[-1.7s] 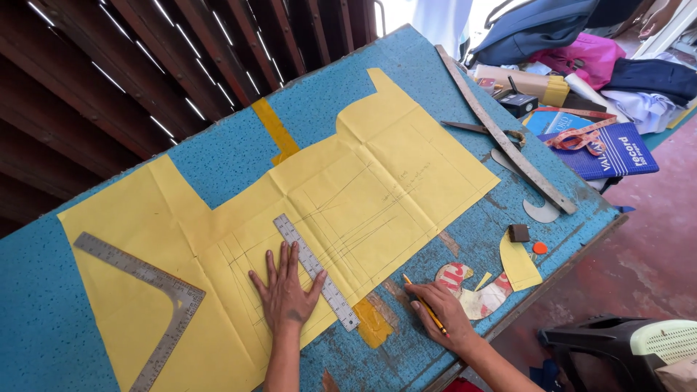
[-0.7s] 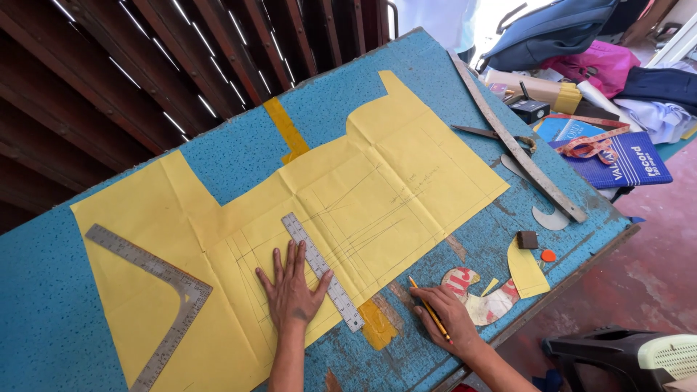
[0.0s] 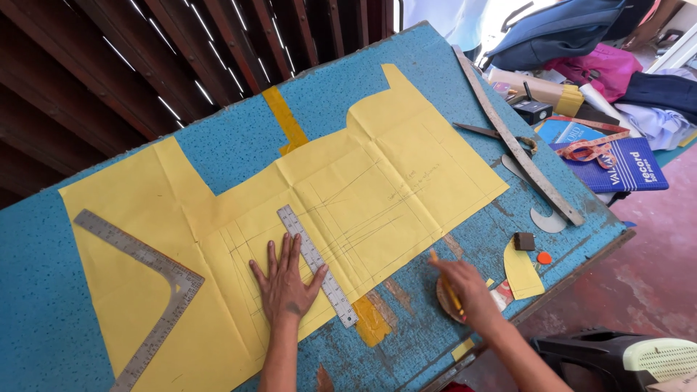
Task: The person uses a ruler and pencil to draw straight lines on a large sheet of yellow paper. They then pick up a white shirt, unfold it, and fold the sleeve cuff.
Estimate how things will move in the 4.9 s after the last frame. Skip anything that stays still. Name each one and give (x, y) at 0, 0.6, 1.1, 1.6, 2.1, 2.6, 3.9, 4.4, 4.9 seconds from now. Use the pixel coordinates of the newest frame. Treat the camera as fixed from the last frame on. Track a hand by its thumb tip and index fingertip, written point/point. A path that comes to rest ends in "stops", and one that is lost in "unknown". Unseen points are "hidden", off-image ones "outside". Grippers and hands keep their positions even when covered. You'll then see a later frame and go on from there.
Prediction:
yellow pencil: (450, 290) (460, 244) stops
white collared shirt: (446, 20) (446, 20) (446, 20) (446, 20) outside (486, 119) (511, 124) (503, 133) (510, 129)
left hand: (325, 265)/(296, 234) (315, 255)/(292, 235) (407, 210)/(382, 193) (468, 148)/(435, 128) (551, 48)/(519, 35) (513, 173)/(504, 192) (488, 168)/(489, 165) (504, 182)/(495, 184) (512, 169)/(504, 171)
right hand: (438, 288)/(431, 261) (504, 210)/(505, 175) (575, 86)/(585, 57) (553, 3)/outside (534, 55)/(531, 64) (532, 162)/(525, 145) (570, 167)/(567, 153) (576, 174)/(575, 171) (573, 164)/(575, 160)

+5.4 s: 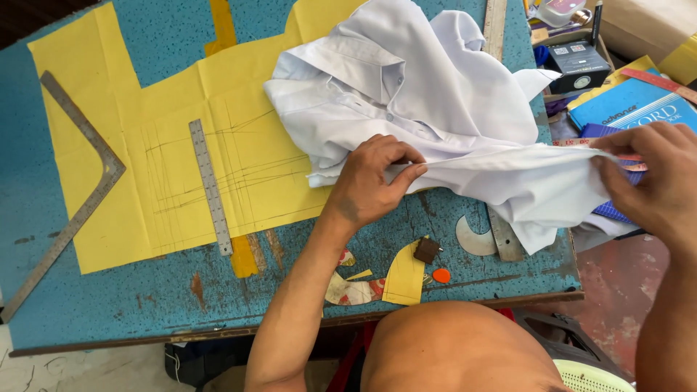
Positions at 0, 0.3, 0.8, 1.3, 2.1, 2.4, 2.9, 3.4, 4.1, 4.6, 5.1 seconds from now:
white collared shirt: (430, 114) (426, 104) (426, 114) (432, 109) (440, 114) (437, 112) (435, 114) (435, 115) (427, 118) (430, 120) (433, 139)
left hand: (423, 167)/(421, 167) (435, 168)/(431, 169) (388, 161)/(387, 160) (392, 150)/(394, 154) (401, 153)/(406, 150) (407, 155)/(415, 149) (404, 169)/(412, 163) (408, 171)/(418, 163) (398, 181)/(394, 185) (385, 194)/(389, 194) (435, 246)/(435, 240)
right hand: (604, 158)/(600, 150) (470, 177)/(469, 149) (519, 121)/(518, 132) (461, 169)/(456, 139) (433, 167)/(426, 152) (429, 152)/(429, 152) (441, 155)/(441, 160) (432, 159)/(435, 164) (465, 147)/(476, 154) (437, 184)/(441, 191) (445, 193)/(439, 204)

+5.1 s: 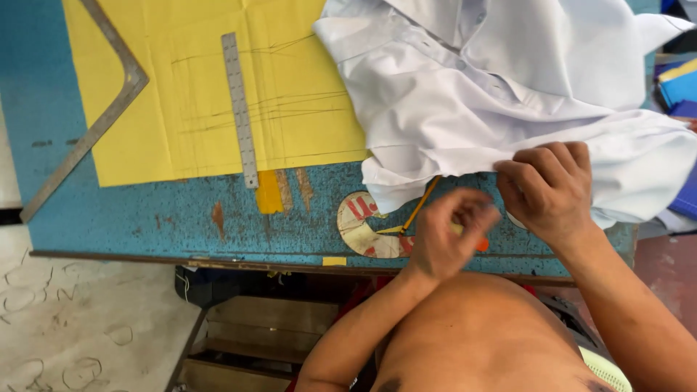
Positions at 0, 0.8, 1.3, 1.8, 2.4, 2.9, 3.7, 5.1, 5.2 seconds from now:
white collared shirt: (501, 93) (499, 82) (500, 78) (508, 84) (497, 75) (493, 84) (491, 81) stops
left hand: (496, 213)/(490, 206) (464, 182)/(466, 206) (457, 180)/(457, 199) (460, 171)/(448, 205) (422, 158)/(435, 167) (442, 161)/(451, 161) (459, 150)/(457, 162) (433, 145)/(432, 158) (422, 150)/(420, 166)
right hand: (512, 156)/(503, 167) (479, 177)/(485, 178) (476, 197)/(477, 201) (471, 189)/(476, 195) (508, 171)/(522, 152) (550, 169)/(553, 166) (472, 148)/(479, 157) (537, 144)/(539, 151) (571, 150)/(570, 145)

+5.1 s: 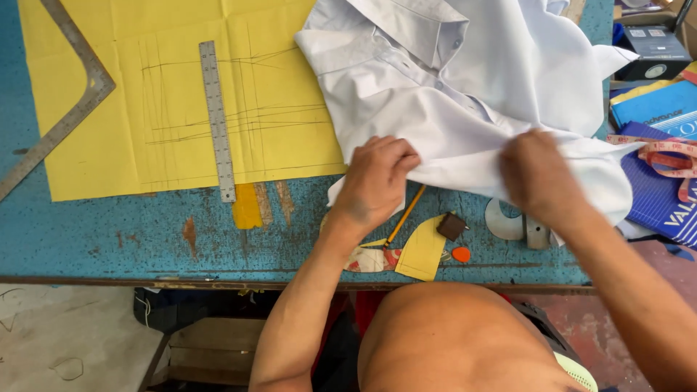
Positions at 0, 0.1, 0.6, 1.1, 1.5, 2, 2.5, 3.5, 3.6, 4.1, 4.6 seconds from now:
white collared shirt: (468, 93) (467, 96) (467, 101) (469, 116) (468, 118) (473, 119) (467, 120) (431, 127) (432, 126) (440, 131) (441, 131)
left hand: (417, 156)/(415, 170) (407, 162)/(404, 177) (481, 243)/(464, 243) (441, 208)/(447, 223) (441, 209)/(444, 233) (440, 206)/(449, 223) (438, 208)/(454, 221) (354, 220)/(356, 212) (356, 220)/(355, 212) (352, 222)/(352, 223) (378, 238)/(367, 216)
right hand: (509, 159)/(511, 165) (540, 164)/(539, 160) (499, 172)/(505, 171) (479, 218)/(479, 215) (459, 205)/(458, 209) (474, 212)/(473, 212) (494, 225)/(494, 220) (484, 214)/(491, 218) (486, 214)/(488, 215) (495, 209)/(498, 216) (492, 212)/(491, 214)

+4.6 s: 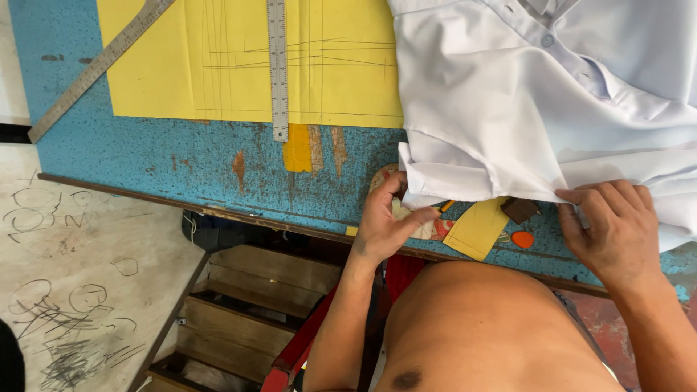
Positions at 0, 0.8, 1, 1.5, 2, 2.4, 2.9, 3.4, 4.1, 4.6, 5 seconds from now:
white collared shirt: (539, 93) (544, 105) (542, 106) (541, 106) (548, 103) (548, 99) (545, 66) (553, 63) (569, 101) (569, 101) (564, 105)
left hand: (437, 209)/(427, 182) (441, 210)/(447, 209) (441, 210)/(447, 205) (436, 209)/(438, 191) (427, 166)/(392, 146) (473, 177)/(476, 173) (435, 184)/(440, 174) (479, 178)/(483, 173) (489, 172)/(487, 168) (490, 170)/(484, 173) (501, 183)/(502, 186)
right hand: (572, 197)/(572, 201) (490, 191)/(494, 192) (483, 190)/(490, 193) (511, 192)/(509, 198) (491, 181)/(487, 188) (494, 174)/(488, 180) (483, 187)/(476, 185) (491, 182)/(484, 183) (508, 175)/(505, 181) (509, 173)/(507, 183) (503, 171)/(503, 182)

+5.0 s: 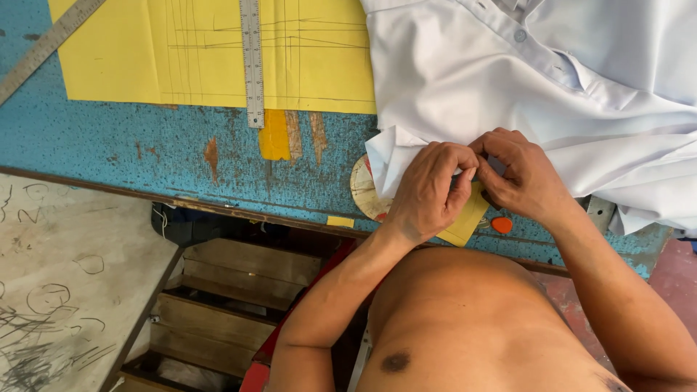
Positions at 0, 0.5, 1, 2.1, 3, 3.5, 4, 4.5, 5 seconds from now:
white collared shirt: (528, 93) (528, 92) (521, 92) (524, 95) (515, 90) (525, 87) (533, 73) (545, 72) (524, 91)
left hand: (470, 169)/(470, 172) (450, 169)/(443, 173) (463, 177)/(466, 186) (459, 182)/(456, 188) (446, 187)/(435, 199) (456, 165)/(461, 157) (454, 159)/(458, 161) (465, 153)/(457, 151) (461, 156)/(458, 157)
right hand: (472, 158)/(473, 169) (490, 160)/(493, 162) (480, 173)/(478, 175) (474, 179)/(485, 174) (490, 164)/(490, 174) (480, 159)/(476, 170) (479, 161)/(469, 167) (484, 155)/(474, 162) (480, 150)/(478, 163)

